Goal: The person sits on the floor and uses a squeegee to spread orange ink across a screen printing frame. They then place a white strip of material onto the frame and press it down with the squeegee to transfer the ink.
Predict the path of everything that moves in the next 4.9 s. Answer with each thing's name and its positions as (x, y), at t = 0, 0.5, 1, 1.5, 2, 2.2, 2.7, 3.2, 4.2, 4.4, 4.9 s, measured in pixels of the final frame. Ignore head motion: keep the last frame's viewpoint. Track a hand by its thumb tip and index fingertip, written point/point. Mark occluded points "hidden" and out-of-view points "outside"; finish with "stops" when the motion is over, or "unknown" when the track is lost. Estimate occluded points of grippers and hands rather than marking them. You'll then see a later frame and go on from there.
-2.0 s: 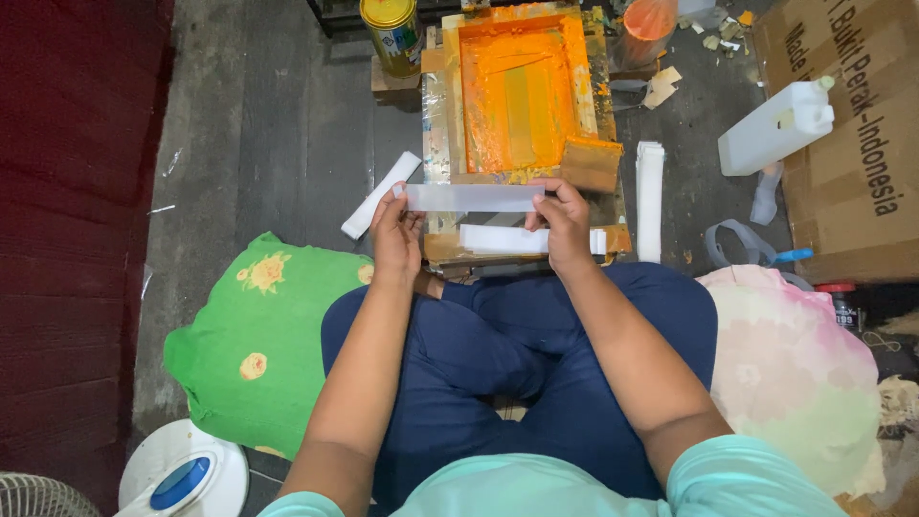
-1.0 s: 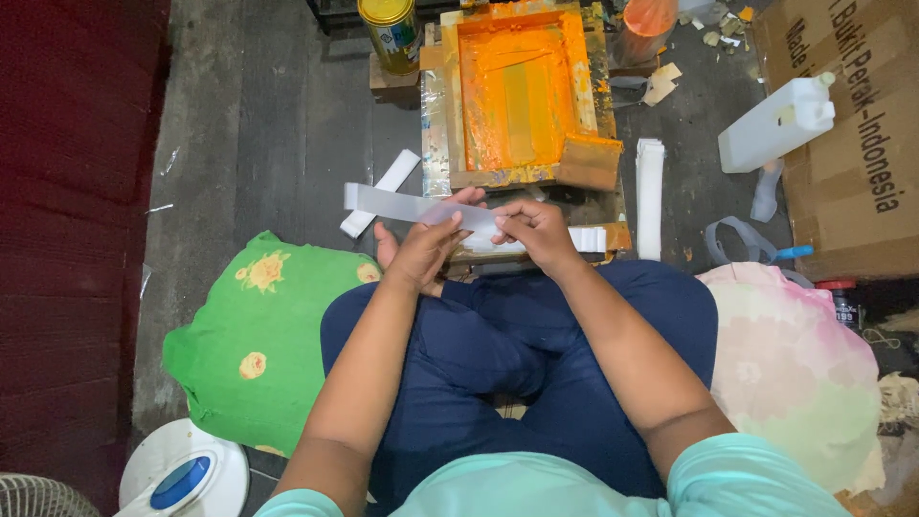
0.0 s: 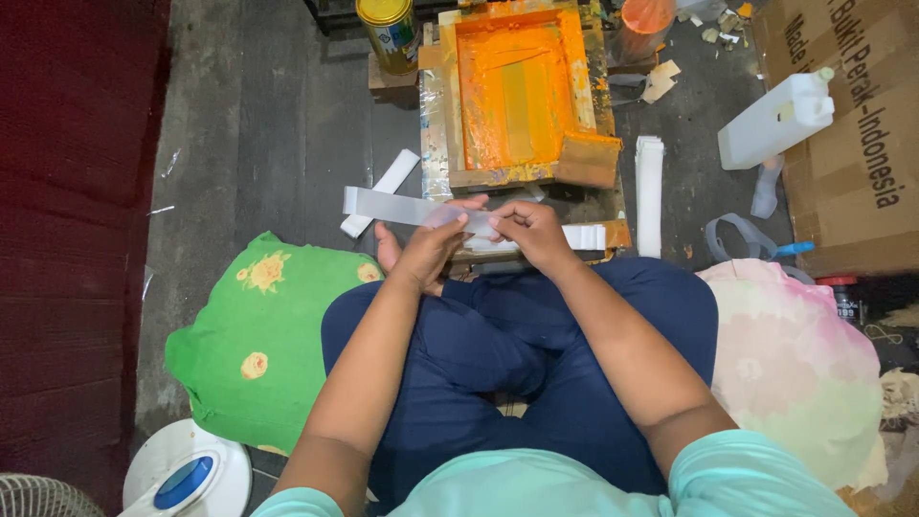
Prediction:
translucent white strip: (422, 213) (440, 212) (463, 206) (492, 200) (504, 195) (500, 196) (488, 206) (471, 229) (373, 195) stops
left hand: (469, 213)/(481, 202) (458, 208)/(468, 194) (455, 206)/(463, 189) (451, 204)/(460, 190) (452, 202)/(460, 188) (448, 199)/(455, 187) (430, 206)/(428, 194) (403, 226)/(406, 217) (347, 220)/(352, 214) (353, 224)/(357, 215) (357, 231)/(358, 223)
right hand: (491, 221)/(485, 219) (509, 205)/(506, 204) (532, 191)/(529, 192) (564, 179)/(557, 181) (571, 175)/(564, 181) (560, 177)/(559, 183) (539, 195)/(543, 191) (532, 215)/(532, 205) (394, 161)/(387, 156) (390, 152)/(385, 148) (394, 158)/(390, 154)

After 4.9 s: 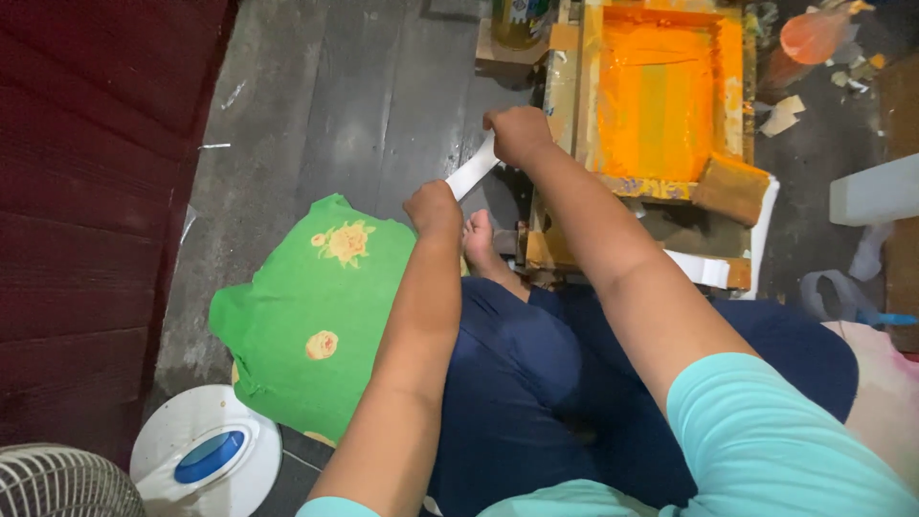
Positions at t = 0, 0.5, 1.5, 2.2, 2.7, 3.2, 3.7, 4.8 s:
translucent white strip: (472, 169) (472, 169) (524, 193) stops
translucent white strip: hidden hidden hidden (648, 262) (638, 262) (641, 265) (666, 227) (679, 224)
left hand: (441, 209)/(441, 200) (438, 202)/(440, 195) (540, 182)/(524, 126) (597, 272)/(606, 244) (591, 267)/(592, 257) (603, 267)/(592, 268) (601, 215)/(599, 200) (599, 214)/(602, 210)
right hand: (498, 137)/(492, 132) (501, 141)/(493, 130) (570, 182)/(582, 121) (654, 278)/(657, 240) (663, 276)/(659, 270) (667, 278)/(668, 279) (704, 235)/(704, 223) (657, 226)/(653, 232)

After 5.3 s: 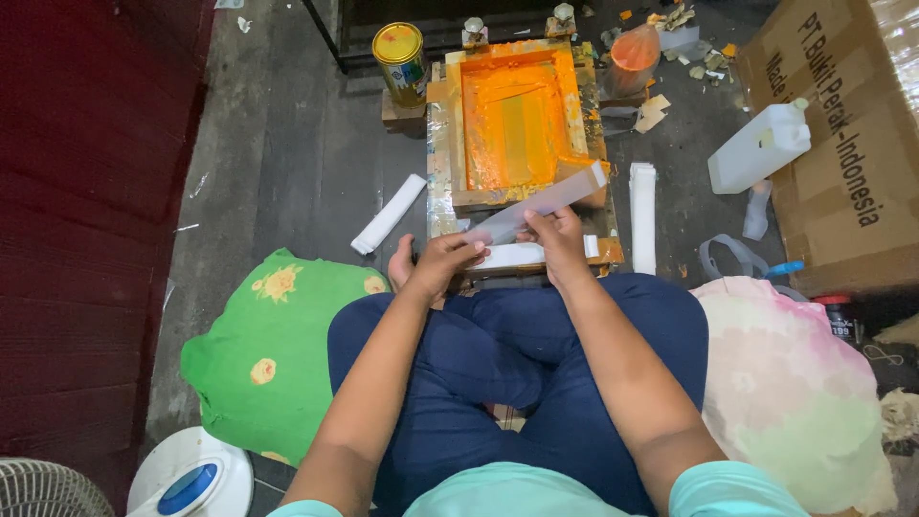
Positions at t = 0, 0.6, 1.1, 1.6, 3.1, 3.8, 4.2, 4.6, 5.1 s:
translucent white strip: (534, 207) (495, 256) (471, 232) (496, 209) (542, 237) (510, 231) (489, 224) (474, 222) (464, 220)
left hand: (483, 244)/(484, 234) (474, 235)/(477, 233) (443, 220)/(444, 221) (436, 212)/(446, 209) (487, 240)/(489, 244) (454, 228)/(437, 224) (434, 222)/(437, 216) (418, 223)/(417, 216) (409, 220)/(400, 217)
right hand: (525, 211)/(530, 205) (494, 249)/(491, 248) (515, 253)/(513, 230) (545, 206)/(545, 207) (499, 233)/(494, 222) (506, 229)/(500, 218) (512, 223)/(507, 212) (519, 218)/(515, 208) (523, 216)/(517, 207)

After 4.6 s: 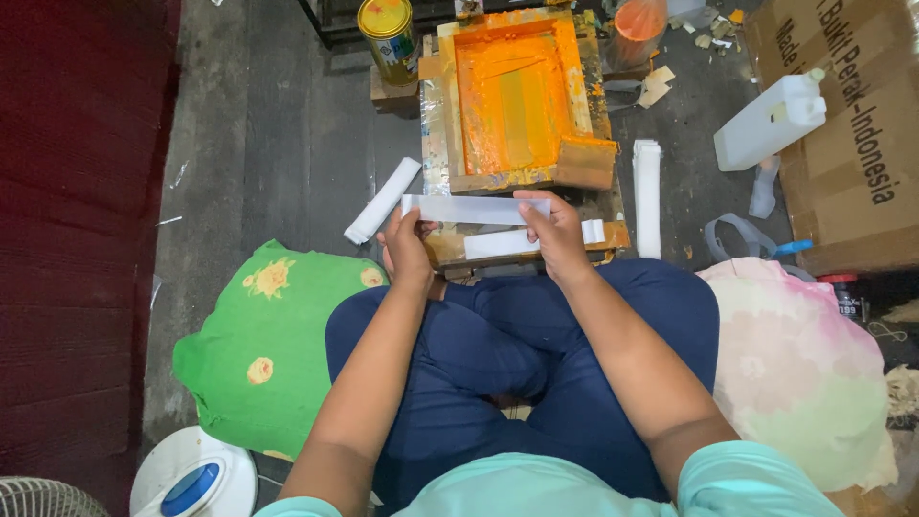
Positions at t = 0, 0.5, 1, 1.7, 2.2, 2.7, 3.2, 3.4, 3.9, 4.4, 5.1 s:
translucent white strip: (475, 210) (465, 208) (462, 208) (450, 211) (418, 230) (415, 229) (424, 232) (432, 233) (453, 228) (470, 220) (494, 211)
left hand: (415, 212)/(413, 203) (406, 208)/(395, 204) (403, 209)/(399, 201) (441, 205)/(450, 187) (488, 237)/(495, 219) (489, 236)/(499, 233) (487, 233)/(498, 220) (485, 231)/(494, 215) (479, 225)/(483, 205) (479, 217)/(481, 189) (474, 218)/(475, 196)
right hand: (523, 205)/(519, 194) (527, 203)/(520, 193) (527, 205)/(518, 193) (516, 216)/(508, 201) (490, 238)/(483, 229) (485, 243)/(478, 239) (497, 233)/(492, 233) (504, 227)/(498, 228) (520, 213)/(518, 217) (535, 202)/(533, 204) (563, 191)/(560, 194)

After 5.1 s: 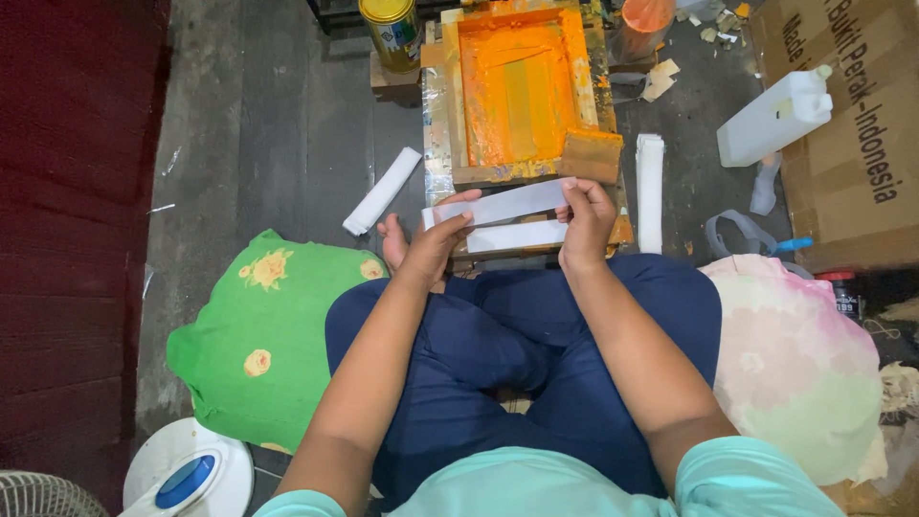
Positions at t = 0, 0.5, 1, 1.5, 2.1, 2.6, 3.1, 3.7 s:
translucent white strip: (498, 204) (507, 199) (507, 193) (505, 194) (505, 184) (509, 192) (512, 194) (519, 191)
left hand: (479, 211)/(480, 189) (474, 211)/(473, 193) (445, 201)/(442, 187) (439, 203)/(436, 196) (439, 204)/(434, 200) (428, 215)/(438, 192) (447, 208)/(440, 186) (450, 206)/(437, 199)
right hand: (568, 185)/(565, 188) (578, 182)/(573, 183) (577, 186)/(575, 178) (575, 193)/(571, 187) (573, 191)/(570, 192) (582, 194)/(576, 184) (564, 188)/(589, 172) (546, 189)/(549, 170)

